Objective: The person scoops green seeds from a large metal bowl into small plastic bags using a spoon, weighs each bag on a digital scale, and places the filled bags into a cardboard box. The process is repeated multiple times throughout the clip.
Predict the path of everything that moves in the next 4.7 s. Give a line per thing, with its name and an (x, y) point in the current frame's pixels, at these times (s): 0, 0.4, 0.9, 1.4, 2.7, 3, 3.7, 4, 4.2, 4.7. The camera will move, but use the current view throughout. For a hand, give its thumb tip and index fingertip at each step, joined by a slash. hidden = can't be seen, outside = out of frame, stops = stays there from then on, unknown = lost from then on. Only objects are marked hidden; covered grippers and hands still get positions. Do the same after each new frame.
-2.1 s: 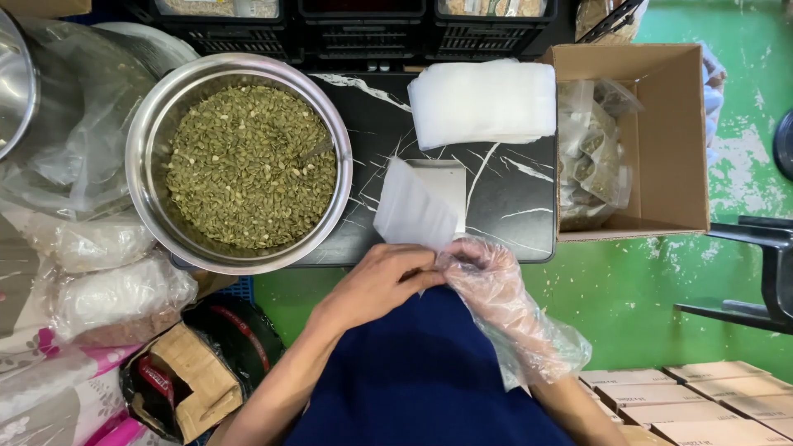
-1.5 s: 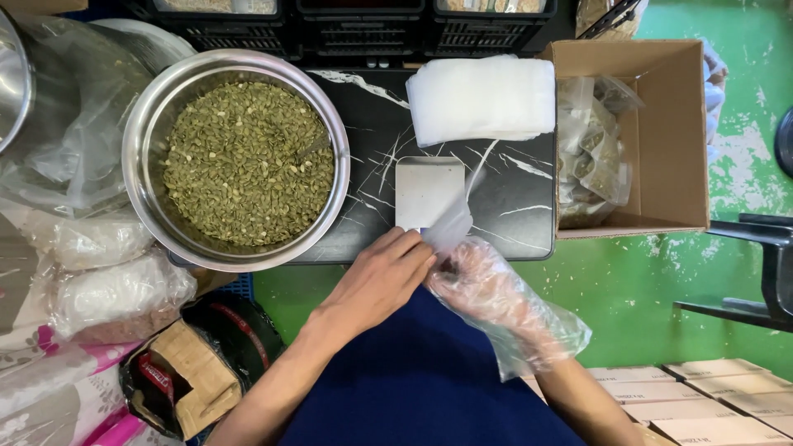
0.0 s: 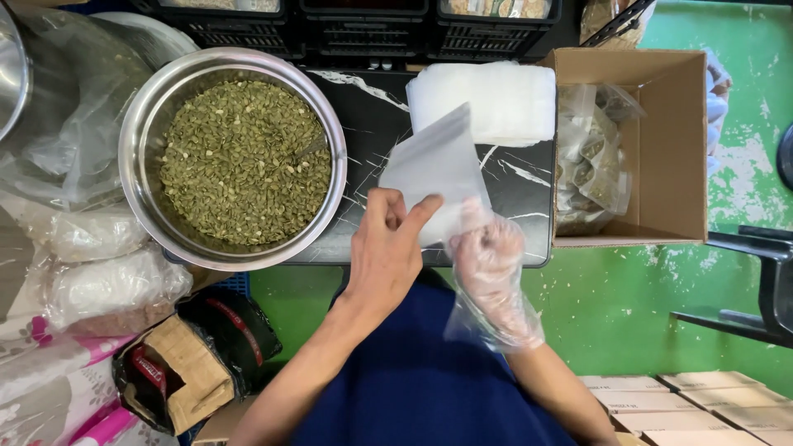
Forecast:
small translucent plastic bag: (436, 171) (419, 148) (427, 196) (422, 196) (434, 215) (438, 240) (332, 344) (259, 283) (131, 252) (77, 201)
left hand: (399, 222)/(434, 203) (473, 256)/(467, 203) (363, 199)/(343, 197) (352, 183)/(324, 168) (332, 218)/(331, 205) (356, 242)/(359, 226) (373, 348)/(406, 288) (267, 306)/(301, 245) (147, 277)/(119, 186) (122, 236)/(48, 151)
right hand: (454, 211)/(460, 216) (454, 213)/(443, 204) (476, 201)/(466, 203) (468, 209)/(464, 219) (491, 224)/(500, 247) (499, 236)/(503, 250) (362, 352)/(350, 326) (317, 259)/(307, 223) (302, 136)/(323, 107) (324, 114)/(305, 146)

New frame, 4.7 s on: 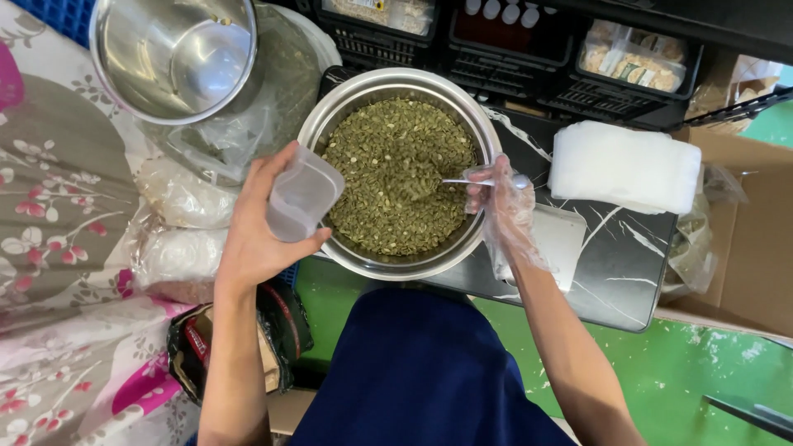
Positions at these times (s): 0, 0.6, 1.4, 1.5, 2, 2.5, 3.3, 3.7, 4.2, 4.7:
small translucent plastic bag: (301, 196) (400, 156) (327, 151) (317, 147) (359, 152) (335, 136) (323, 150) (400, 152) (327, 129) (312, 139)
metal spoon: (458, 182) (429, 177) (446, 169) (447, 167) (480, 152) (523, 149) (466, 179) (440, 160) (472, 152) (451, 166)
left hand: (327, 235)/(291, 146) (406, 201)/(397, 109) (355, 181)/(312, 109) (348, 179)/(294, 95) (390, 191)/(376, 107) (364, 157)/(334, 93) (338, 182)/(316, 100) (406, 198)/(400, 98) (352, 150)/(321, 82) (337, 172)/(293, 85)
right hand: (504, 153)/(474, 178) (461, 184)/(451, 177) (481, 141)/(451, 159) (508, 138)/(463, 162) (541, 96)/(491, 143) (574, 124)/(531, 145) (537, 138)/(490, 171) (491, 149)/(472, 156) (477, 134)/(478, 141) (490, 136)/(468, 158)

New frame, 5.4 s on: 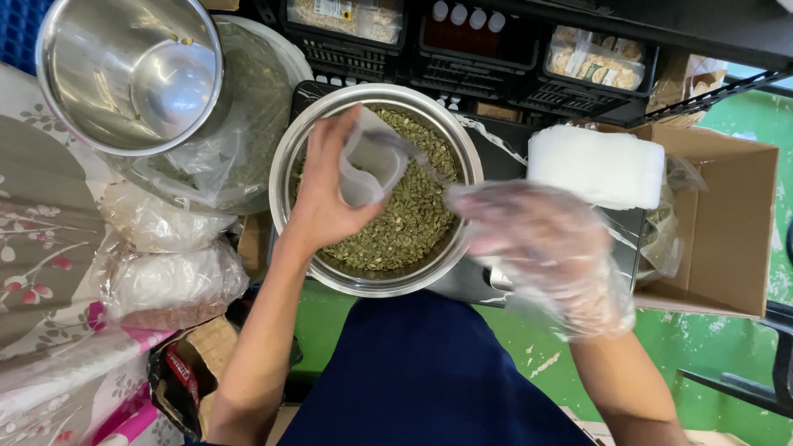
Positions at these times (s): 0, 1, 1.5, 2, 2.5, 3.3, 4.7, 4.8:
small translucent plastic bag: (369, 159) (303, 169) (368, 159) (292, 159) (308, 169) (341, 164) (358, 170) (348, 174)
metal spoon: (428, 167) (453, 182) (489, 169) (412, 203) (455, 189) (456, 182) (484, 187) (453, 202)
left hand: (387, 197)/(357, 106) (316, 197)/(304, 123) (390, 189)/(362, 113) (321, 184)/(284, 103) (310, 201)/(312, 123) (360, 195)/(340, 103) (373, 206)/(348, 122) (365, 206)/(338, 122)
right hand: (465, 257)/(461, 237) (515, 142)/(484, 176) (568, 213)/(559, 204) (437, 183)/(421, 192) (530, 157)/(486, 185) (487, 174)/(474, 186) (537, 180)/(504, 191) (491, 182)/(470, 192)

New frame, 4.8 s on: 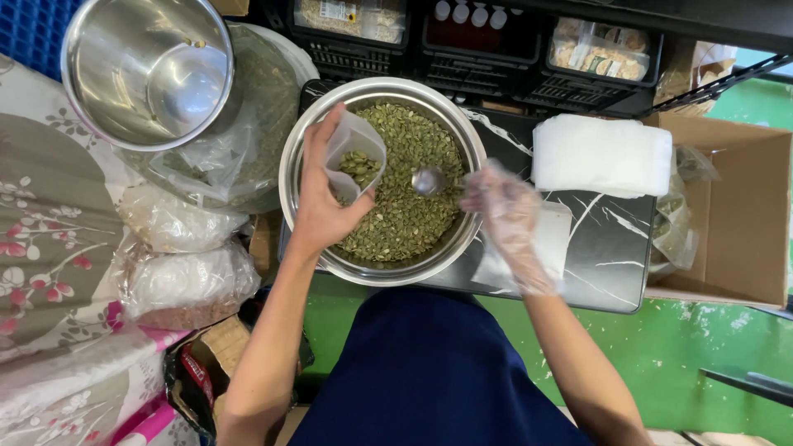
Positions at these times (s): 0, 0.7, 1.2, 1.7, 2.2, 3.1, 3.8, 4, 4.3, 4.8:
small translucent plastic bag: (352, 157) (505, 212) (611, 243) (613, 247) (613, 247) (561, 233) (406, 233) (374, 215) (350, 197) (356, 190)
metal spoon: (456, 187) (456, 190) (456, 192) (456, 192) (456, 192) (456, 192) (429, 194) (428, 191) (501, 198) (441, 202)
left hand: (369, 191)/(341, 106) (513, 247)/(515, 143) (599, 264)/(621, 201) (587, 286)/(563, 196) (583, 276)/(549, 198) (564, 258)/(550, 222) (426, 248)/(394, 216) (369, 233)/(351, 200) (314, 218)/(327, 173) (319, 199)/(338, 161)
right hand: (492, 164)/(473, 177) (564, 217)/(552, 191) (614, 258)/(632, 231) (641, 266)/(650, 240) (646, 265)/(651, 243) (642, 264)/(646, 244) (429, 195)/(427, 189) (435, 199)/(432, 201) (574, 189)/(545, 215) (513, 198)/(494, 212)

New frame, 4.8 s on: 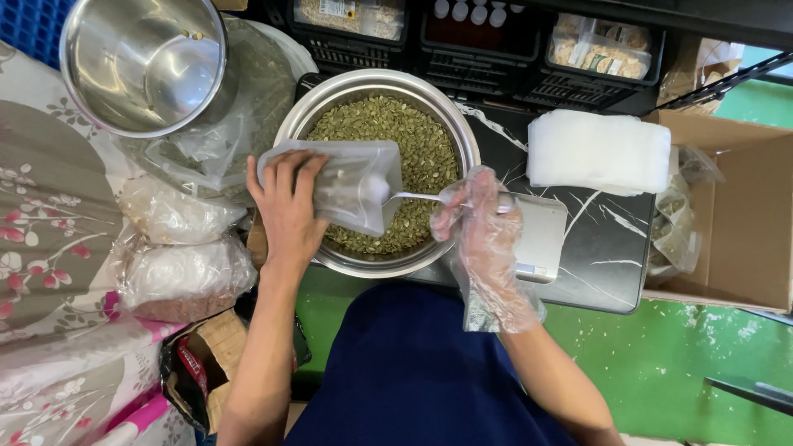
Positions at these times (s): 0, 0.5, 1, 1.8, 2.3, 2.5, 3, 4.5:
small translucent plastic bag: (344, 185) (322, 170) (341, 172) (351, 168) (557, 263) (556, 247) (574, 244) (576, 249)
metal spoon: (428, 197) (466, 198) (448, 191) (426, 195) (441, 205) stops
left hand: (309, 193)/(326, 155) (293, 199)/(295, 158) (312, 201)/(323, 157) (378, 200)/(357, 161) (549, 286)/(551, 234) (545, 262)/(557, 230) (537, 276)/(519, 209) (573, 278)/(573, 235)
right hand: (498, 193)/(480, 207) (532, 186)/(498, 212) (519, 192)/(488, 209) (431, 203)/(431, 194) (585, 242)/(584, 226) (584, 230)/(580, 231) (648, 233)/(643, 222) (630, 240)/(625, 232)

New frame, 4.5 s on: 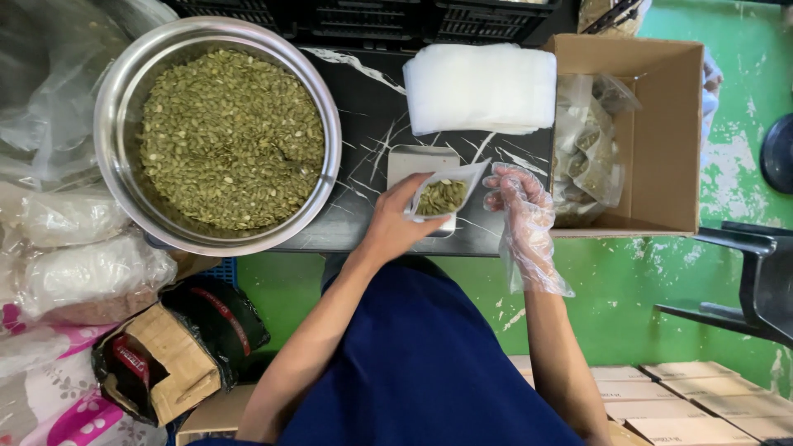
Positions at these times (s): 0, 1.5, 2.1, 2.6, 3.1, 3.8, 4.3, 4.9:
small translucent plastic bag: (444, 195) (115, 122) (177, 110) (138, 106) (260, 157) (448, 191) stops
metal spoon: (301, 161) (297, 119) (129, 102) (292, 121) (322, 146) stops
left hand: (444, 225)/(435, 179) (95, 156)/(57, 107) (143, 136)/(123, 95) (146, 144)/(102, 99) (278, 201)/(258, 140) (452, 218)/(456, 169) (405, 231)/(386, 156) (417, 226)/(397, 169)
right hand: (504, 178)/(498, 170) (344, 101)/(328, 116) (151, 90)/(151, 113) (328, 109)/(311, 127) (329, 130)/(346, 86) (487, 181)/(484, 179) (534, 178)/(518, 152) (521, 187)/(513, 163)

